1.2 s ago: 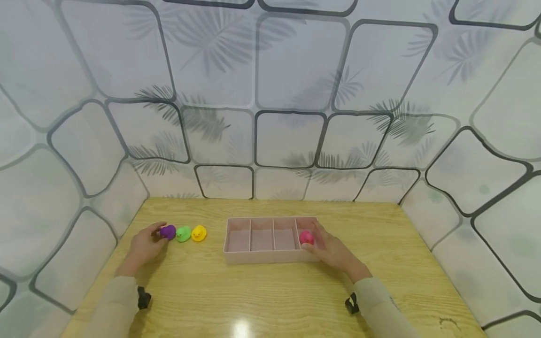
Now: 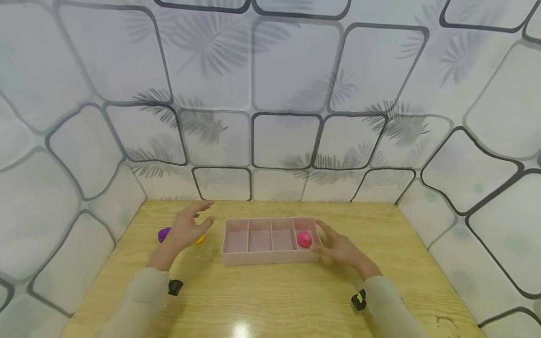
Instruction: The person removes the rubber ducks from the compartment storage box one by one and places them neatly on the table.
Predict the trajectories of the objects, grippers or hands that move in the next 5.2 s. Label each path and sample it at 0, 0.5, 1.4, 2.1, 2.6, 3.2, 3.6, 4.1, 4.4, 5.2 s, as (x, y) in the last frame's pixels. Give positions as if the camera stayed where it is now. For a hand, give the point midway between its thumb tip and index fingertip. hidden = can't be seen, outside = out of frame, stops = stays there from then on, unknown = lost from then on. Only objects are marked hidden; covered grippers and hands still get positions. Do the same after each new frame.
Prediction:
left hand: (214, 209) (248, 213) (288, 226) (306, 234) (309, 237) (309, 241) (308, 241) (310, 241) (312, 240) (309, 232)

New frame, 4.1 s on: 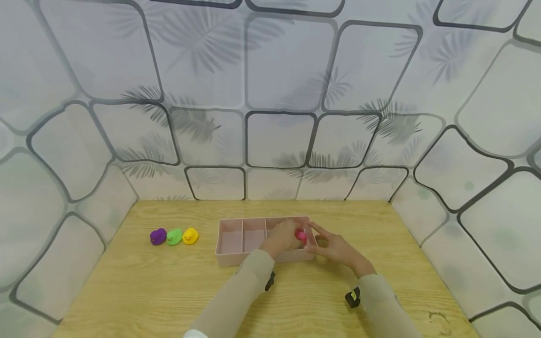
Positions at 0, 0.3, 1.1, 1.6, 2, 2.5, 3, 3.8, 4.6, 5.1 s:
pink rubber duck: (301, 237) (301, 235) (298, 230) (292, 223) (282, 220) (267, 215) (247, 214) (212, 213) (184, 216) (164, 219)
left hand: (305, 240) (307, 239) (304, 231) (295, 224) (286, 223) (269, 217) (251, 215) (215, 213) (187, 215) (165, 217)

